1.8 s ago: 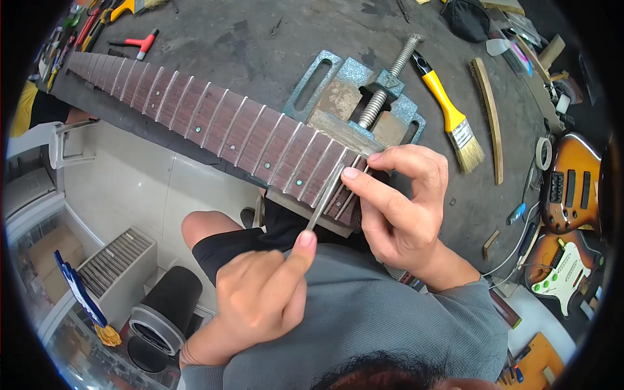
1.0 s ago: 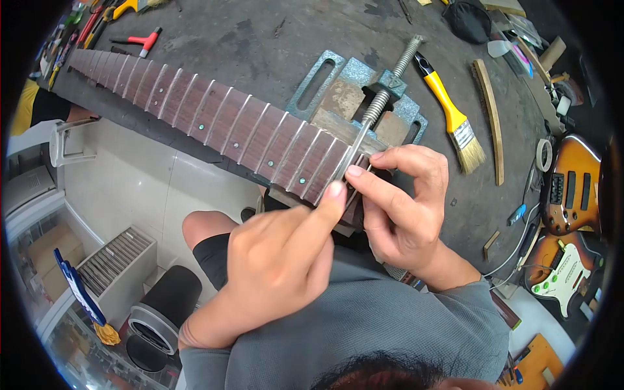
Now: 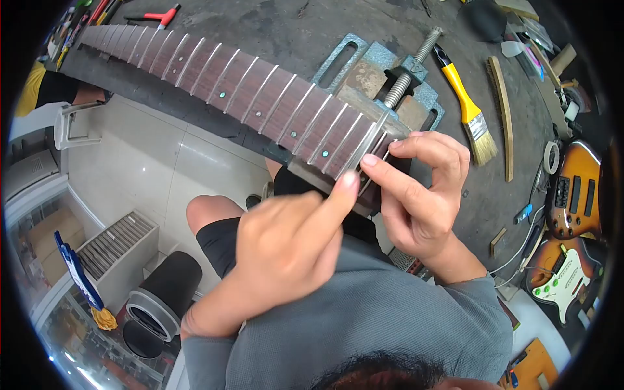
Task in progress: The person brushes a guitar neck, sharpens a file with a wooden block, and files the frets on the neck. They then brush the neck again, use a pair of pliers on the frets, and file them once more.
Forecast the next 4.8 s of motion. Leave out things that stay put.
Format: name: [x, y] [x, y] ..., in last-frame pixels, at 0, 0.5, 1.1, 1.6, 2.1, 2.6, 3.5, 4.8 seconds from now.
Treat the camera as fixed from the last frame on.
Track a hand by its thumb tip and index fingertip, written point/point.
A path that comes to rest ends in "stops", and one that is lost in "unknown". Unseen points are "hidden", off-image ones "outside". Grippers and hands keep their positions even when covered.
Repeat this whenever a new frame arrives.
thin metal fret file: [367, 147] [342, 182] [369, 140] [326, 205] [353, 166] [326, 209] [352, 245] [357, 169]
left hand: [319, 210]/[352, 177] [293, 237]/[322, 213] [317, 213]/[347, 180] [283, 255]/[304, 237] [305, 224]/[337, 196] [282, 256]/[305, 237] [313, 266]/[324, 248] [311, 229]/[335, 193]
right hand: [387, 189]/[366, 162] [387, 194]/[365, 165] [388, 195]/[362, 168] [393, 190]/[371, 170] [391, 189]/[370, 170] [390, 188]/[371, 170] [384, 219]/[385, 210] [366, 200]/[353, 187]

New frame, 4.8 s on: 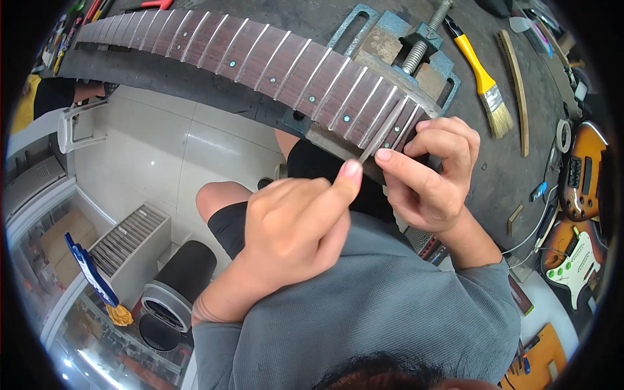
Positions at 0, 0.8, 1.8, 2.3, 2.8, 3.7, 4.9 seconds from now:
thin metal fret file: [379, 136] [348, 184] [383, 132] [356, 172] [385, 128] [363, 164] [384, 129]
left hand: [331, 203]/[358, 160] [303, 226]/[319, 214] [330, 193]/[355, 167] [312, 231]/[331, 201] [341, 200]/[364, 154] [314, 221]/[341, 197] [335, 190]/[363, 162]
right hand: [387, 171]/[376, 154] [388, 171]/[376, 153] [389, 172]/[376, 153] [389, 169]/[379, 152] [386, 171]/[383, 146] [385, 173]/[392, 139] [381, 176]/[391, 138]

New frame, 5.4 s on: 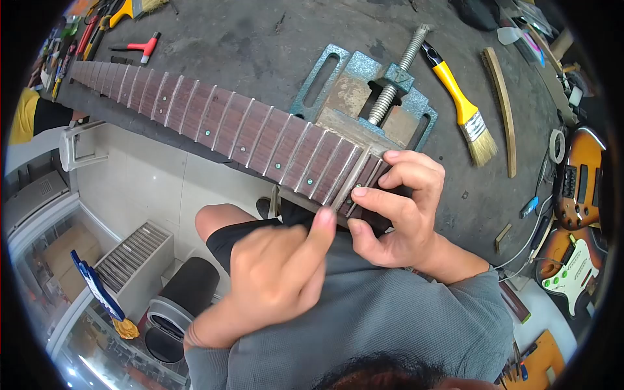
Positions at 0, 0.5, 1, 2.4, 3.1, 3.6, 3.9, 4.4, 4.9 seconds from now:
thin metal fret file: [350, 180] [351, 180] [344, 193] [266, 248] [247, 260] [245, 255] [237, 258] [237, 254] [215, 274]
yellow-handled paintbrush: [462, 104] [462, 104] [462, 104] [457, 100] [501, 112] [415, 247] [485, 112] [225, 265] [303, 341]
left hand: [313, 245]/[330, 211] [306, 245]/[326, 217] [300, 249]/[317, 225] [259, 276]/[252, 269] [249, 282]/[240, 273] [242, 277]/[243, 260] [231, 274]/[239, 265] [235, 273]/[235, 258] [213, 289]/[214, 281]
right hand: [350, 221]/[355, 195] [349, 219]/[354, 193] [351, 218]/[356, 192] [454, 112]/[464, 90] [455, 66]/[453, 56] [402, 216]/[418, 201] [470, 103]/[488, 79] [220, 243]/[216, 256] [278, 276]/[261, 286]

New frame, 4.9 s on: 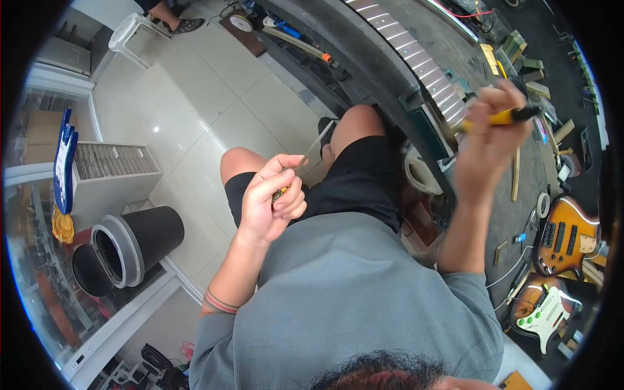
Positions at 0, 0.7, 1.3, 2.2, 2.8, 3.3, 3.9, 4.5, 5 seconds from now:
thin metal fret file: [312, 149] [319, 149] [292, 141] [297, 141] [271, 133] [287, 139] [281, 138] [275, 125] [298, 139]
yellow-handled paintbrush: [492, 120] [492, 159] stops
wooden-handled wire brush: [516, 166] [526, 147] [334, 138] [337, 131] [367, 128] [328, 141] [346, 130] [336, 139] [327, 142]
left hand: [286, 170]/[304, 156] [309, 151]/[323, 139] [280, 150]/[290, 144] [278, 154]/[288, 148] [251, 153]/[258, 146] [274, 153]/[276, 146] [265, 157]/[268, 147] [257, 153]/[263, 139] [277, 155]/[286, 140]
right hand: [472, 100]/[486, 84] [521, 153]/[527, 155] [349, 156]/[358, 145] [351, 147]/[353, 145] [374, 142]/[375, 142] [340, 158]/[346, 155] [353, 152]/[352, 152] [349, 160]/[351, 155] [342, 163]/[346, 156]

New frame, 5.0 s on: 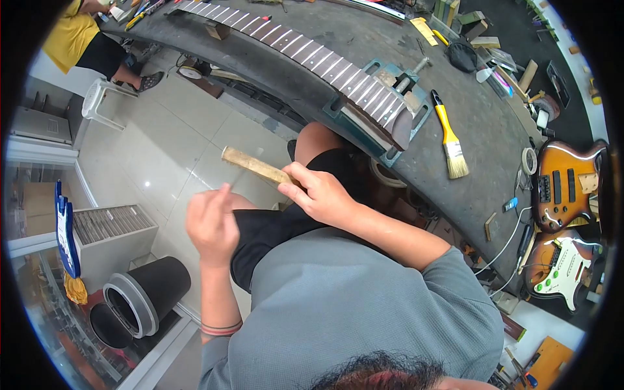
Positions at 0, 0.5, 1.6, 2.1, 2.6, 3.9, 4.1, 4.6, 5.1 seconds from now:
thin metal fret file: [234, 178] [158, 147] [409, 127] [396, 114] [387, 120] [382, 130] [365, 156] [372, 142] [382, 127]
wooden-handled wire brush: [267, 172] [351, 123] [478, 125] stops
left hand: [221, 197]/[223, 183] [165, 179]/[162, 168] [375, 154]/[393, 127] [357, 147]/[384, 120] [350, 157]/[374, 129] [344, 172]/[367, 140] [327, 193]/[351, 162] [336, 178]/[360, 146] [346, 163]/[370, 136]
right hand: [280, 189]/[286, 180] [370, 159]/[374, 141] [423, 113]/[411, 115] [408, 127]/[412, 107] [388, 149]/[385, 125] stops

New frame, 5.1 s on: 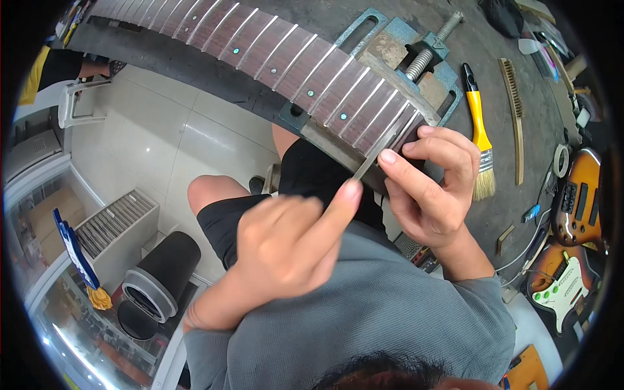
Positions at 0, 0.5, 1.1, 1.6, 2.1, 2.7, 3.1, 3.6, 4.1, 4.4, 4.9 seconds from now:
thin metal fret file: [375, 153] [349, 189] [402, 118] [367, 163] [404, 113] [379, 148] [398, 122] [381, 143] [386, 140] [368, 162] [405, 110]
left hand: [316, 214]/[351, 183] [304, 246]/[329, 217] [344, 194]/[380, 147] [312, 222]/[348, 190] [348, 179]/[391, 141] [327, 213]/[364, 185] [348, 185]/[386, 152] [327, 207]/[363, 173] [328, 206]/[365, 172] [318, 220]/[353, 186] [347, 180]/[385, 143]
right hand: [389, 177]/[381, 154] [388, 177]/[386, 159] [384, 181]/[395, 142] [386, 184]/[396, 142] [386, 181]/[401, 137] [385, 182]/[405, 140] [386, 181]/[406, 139] [386, 181]/[406, 139] [387, 182]/[402, 139] stops

